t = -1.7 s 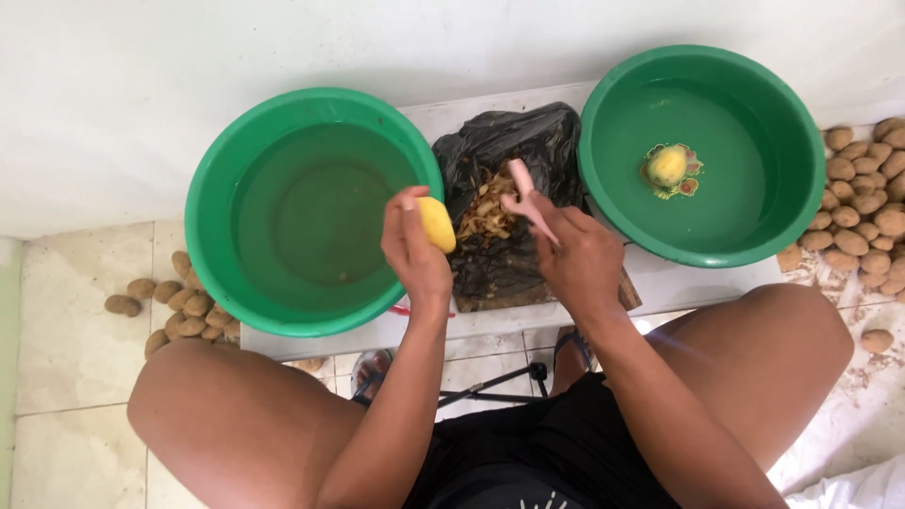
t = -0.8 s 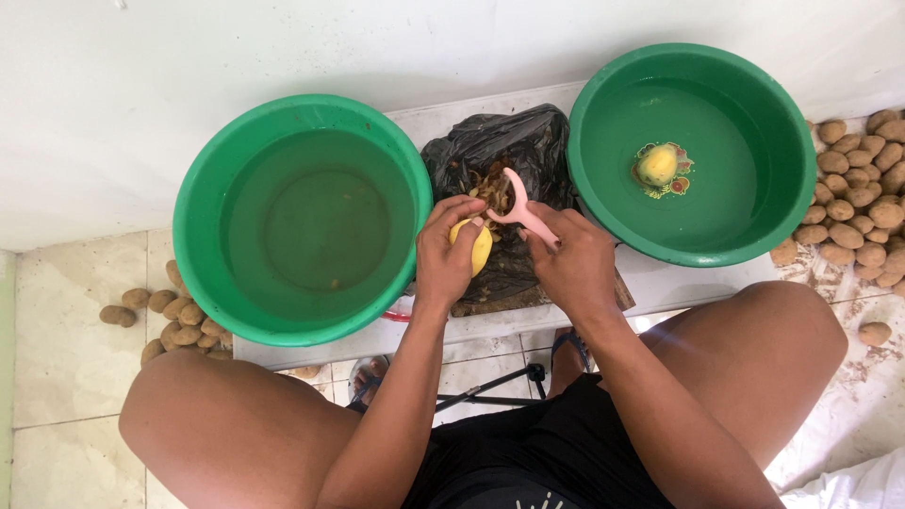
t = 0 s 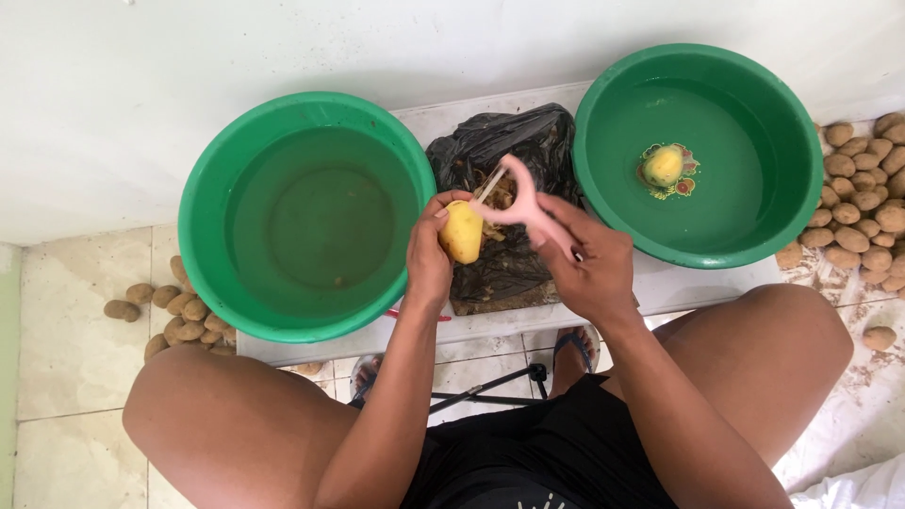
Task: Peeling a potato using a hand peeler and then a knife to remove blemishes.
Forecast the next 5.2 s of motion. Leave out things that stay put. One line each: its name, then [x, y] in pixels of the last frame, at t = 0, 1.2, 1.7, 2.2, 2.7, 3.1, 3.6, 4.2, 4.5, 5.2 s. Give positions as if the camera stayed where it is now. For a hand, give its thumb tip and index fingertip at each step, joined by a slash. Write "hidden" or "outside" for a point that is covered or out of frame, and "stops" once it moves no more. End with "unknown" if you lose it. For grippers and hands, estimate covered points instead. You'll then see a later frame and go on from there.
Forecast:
peeled yellow potato with a blemish: [461, 232] [459, 250] [430, 239] [436, 227] [451, 224] [461, 236] [455, 227] [434, 239] [426, 240] [413, 241]
pink hand peeler: [526, 211] [508, 246] [534, 228] [520, 214] [511, 224] [500, 235] [500, 230] [466, 260] [457, 266] [448, 275]
left hand: [440, 215]/[462, 196] [452, 216]/[476, 217] [410, 211]/[442, 206] [414, 199]/[453, 201] [431, 210]/[452, 192] [442, 214]/[479, 207] [428, 224]/[452, 192] [398, 217]/[417, 216] [388, 222]/[404, 223] [369, 229]/[387, 227]
right hand: [535, 235]/[538, 204] [534, 252]/[510, 241] [559, 247]/[541, 239] [545, 235]/[527, 217] [529, 245]/[522, 213] [518, 251]/[505, 223] [510, 258]/[506, 224] [476, 289]/[474, 248] [471, 294]/[466, 251] [462, 305]/[456, 261]

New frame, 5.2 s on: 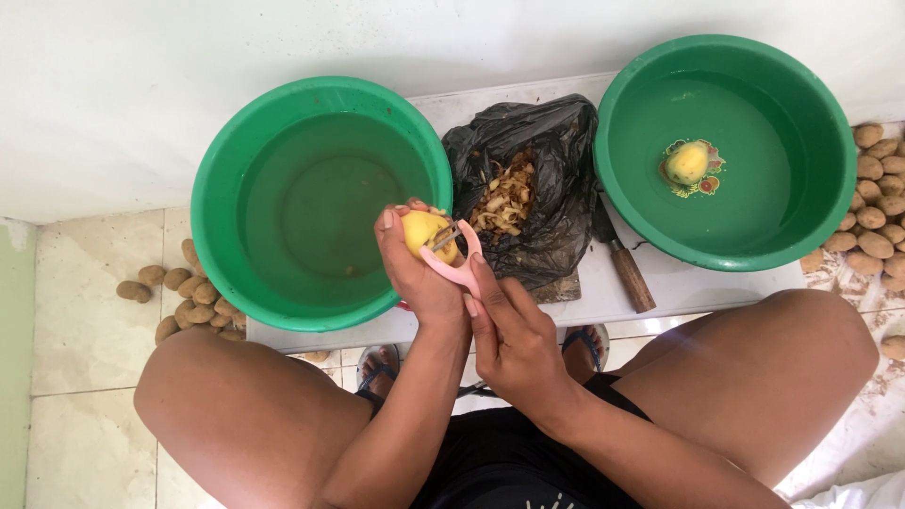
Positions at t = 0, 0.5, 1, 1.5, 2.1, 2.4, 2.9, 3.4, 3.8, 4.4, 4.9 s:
peeled yellow potato with a blemish: [428, 235] [424, 235] [414, 228] [401, 227] [435, 227] [446, 228] [439, 232] [442, 216] [470, 202] [459, 218] [449, 225]
pink hand peeler: [464, 271] [461, 274] [463, 275] [524, 229] [552, 202] [547, 205] [485, 246] [486, 239] [506, 221] [495, 241] [483, 254]
left hand: [384, 221]/[403, 220] [379, 220]/[399, 220] [371, 209]/[392, 211] [359, 205]/[382, 200] [405, 202]/[430, 193] [418, 208]/[431, 196] [410, 212]/[412, 215] [407, 204]/[414, 198] [434, 189]/[465, 166] [421, 211]/[440, 193] [399, 216]/[431, 204]
right hand: [478, 302]/[473, 257] [475, 306]/[471, 260] [480, 301]/[469, 259] [534, 262]/[541, 218] [551, 226]/[561, 191] [543, 229]/[552, 197] [496, 272]/[486, 236] [497, 272]/[492, 234] [517, 252]/[516, 214] [503, 274]/[502, 231] [494, 286]/[487, 245]

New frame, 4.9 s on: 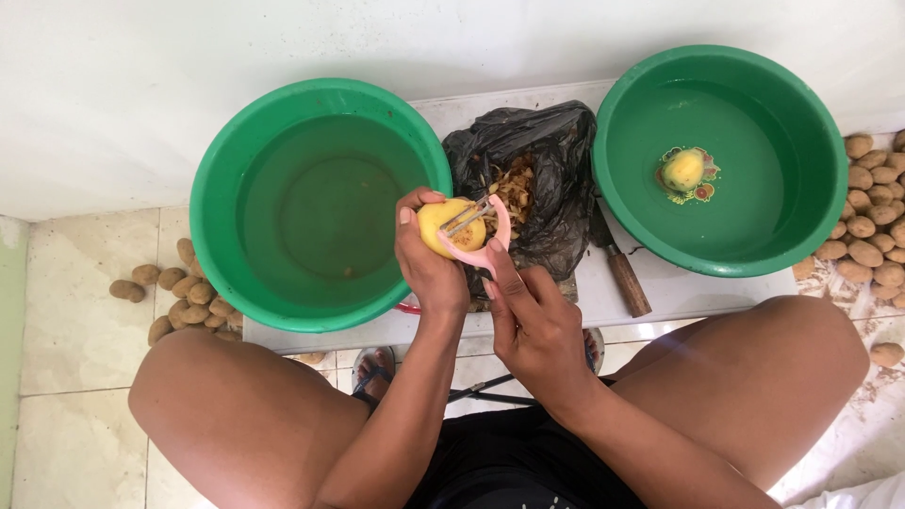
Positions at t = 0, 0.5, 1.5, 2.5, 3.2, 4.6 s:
peeled yellow potato with a blemish: [451, 226] [452, 222] [441, 223] [389, 203] [461, 235] [399, 241]
pink hand peeler: [485, 254] [474, 257] [475, 261] [564, 232] [556, 240] [505, 289]
left hand: [402, 216]/[434, 205] [403, 212]/[435, 199] [397, 227]/[423, 211] [398, 196]/[371, 172] [471, 244]/[472, 196] [411, 246]/[408, 208]
right hand: [496, 286]/[490, 245] [490, 288]/[489, 249] [485, 293]/[479, 245] [561, 249]/[596, 215] [558, 247]/[574, 212] [508, 298]/[516, 299]

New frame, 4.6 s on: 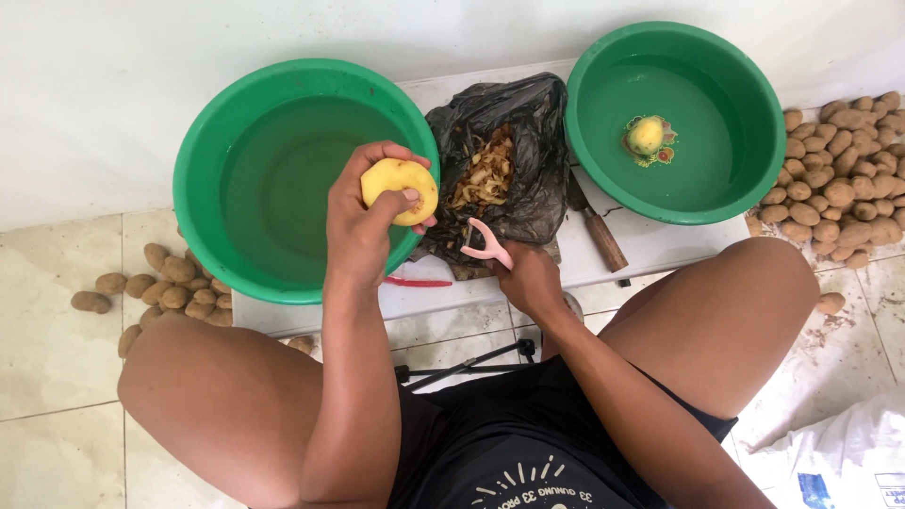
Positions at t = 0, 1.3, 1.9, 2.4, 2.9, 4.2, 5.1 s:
peeled yellow potato with a blemish: [399, 191] [371, 185] [352, 218] [385, 211] [381, 198] [400, 207] [396, 209]
pink hand peeler: [493, 250] [524, 144] [471, 230] [462, 232] stops
wooden-handled knife: [588, 213] [588, 213] [588, 213] [584, 204] [598, 247] [496, 263] [501, 264]
left hand: [411, 193]/[405, 159] [383, 187]/[378, 154] [363, 218]/[356, 189] [387, 205]/[385, 179] [346, 192]/[366, 171] [368, 181]/[388, 180] [364, 176]/[388, 178]
right hand: [494, 266]/[501, 267] [510, 160]/[509, 170] [486, 261]/[487, 241] [591, 242]/[604, 219] [610, 290]/[622, 273] [526, 307]/[524, 264] [531, 306]/[531, 264]

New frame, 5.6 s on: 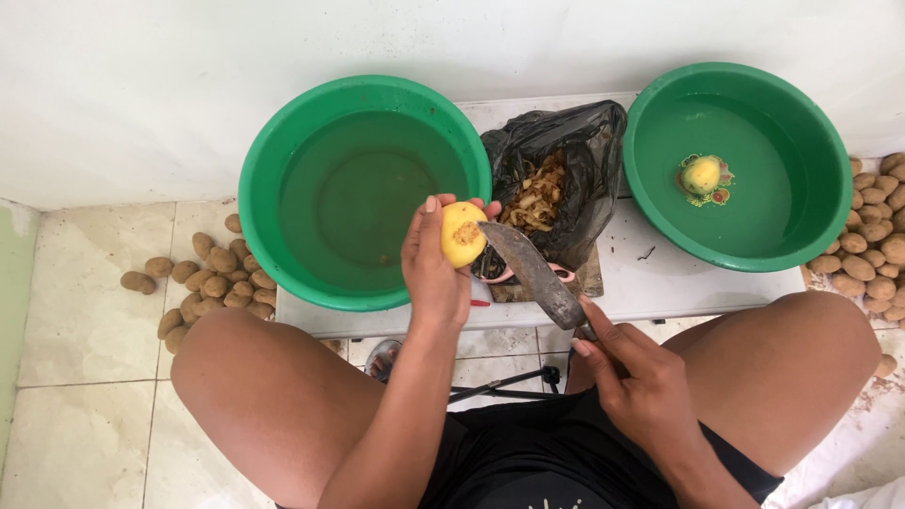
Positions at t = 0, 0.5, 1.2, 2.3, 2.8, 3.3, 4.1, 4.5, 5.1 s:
peeled yellow potato with a blemish: [462, 233] [456, 235] [461, 237] [466, 215] [501, 199] [491, 201] [487, 204] stops
wooden-handled knife: [553, 297] [542, 303] [559, 301] [580, 278] [592, 264] [583, 271] [581, 279] [575, 285] [563, 294]
left hand: [431, 201]/[455, 203] [420, 221]/[441, 214] [436, 201]/[458, 205] [437, 192]/[451, 188] [478, 179]/[483, 175] [463, 184]/[472, 178] [457, 186]/[469, 182] [457, 195]/[471, 189] [451, 203]/[464, 196]
right hand: [583, 347]/[586, 301] [564, 358]/[571, 310] [589, 351]/[591, 305] [609, 332]/[614, 284] [611, 319]/[620, 275] [603, 322]/[610, 277] [604, 331]/[610, 285] [595, 338]/[603, 292] [580, 350]/[588, 301]

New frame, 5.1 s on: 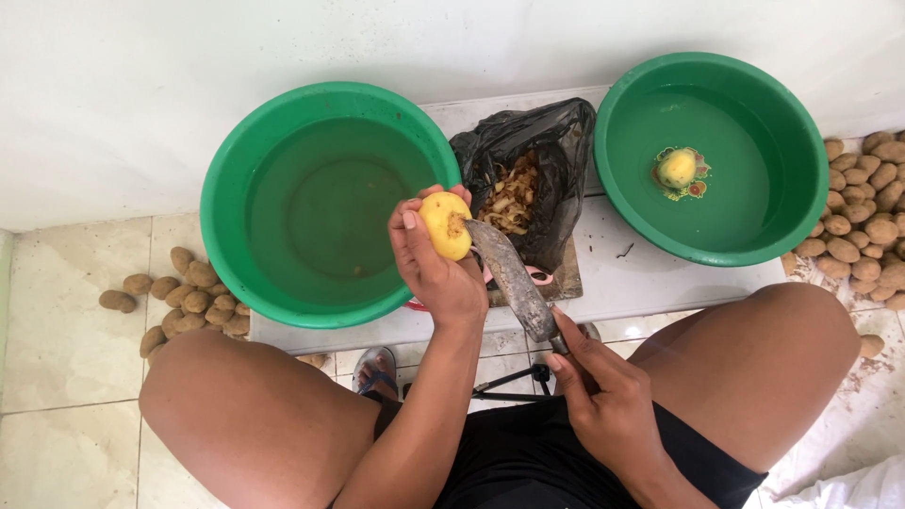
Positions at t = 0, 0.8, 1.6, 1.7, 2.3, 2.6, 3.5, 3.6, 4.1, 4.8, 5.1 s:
peeled yellow potato with a blemish: [445, 225] [465, 234] [441, 231] [443, 232] [445, 234] [446, 237] [453, 240] [449, 242] [452, 240] [464, 249] [464, 251]
wooden-handled knife: [530, 307] [536, 301] [531, 312] [531, 312] [528, 315] [526, 317] [527, 308] [526, 310] [537, 312] [556, 311] [568, 303]
left hand: [410, 219]/[424, 210] [435, 206]/[472, 197] [403, 220]/[438, 201] [406, 220]/[442, 202] [409, 230]/[438, 206] [413, 237]/[436, 209] [416, 225]/[455, 209] [411, 226]/[451, 210] [415, 220]/[455, 207] [440, 210]/[485, 228] [443, 209]/[485, 230]
right hand: [552, 361]/[559, 310] [554, 357]/[564, 309] [554, 369]/[561, 319] [555, 368]/[561, 320] [551, 371]/[558, 322] [545, 373]/[554, 322] [550, 364]/[557, 318] [549, 364]/[557, 319] [562, 365]/[567, 318] [583, 359]/[588, 313] [603, 348]/[604, 305]

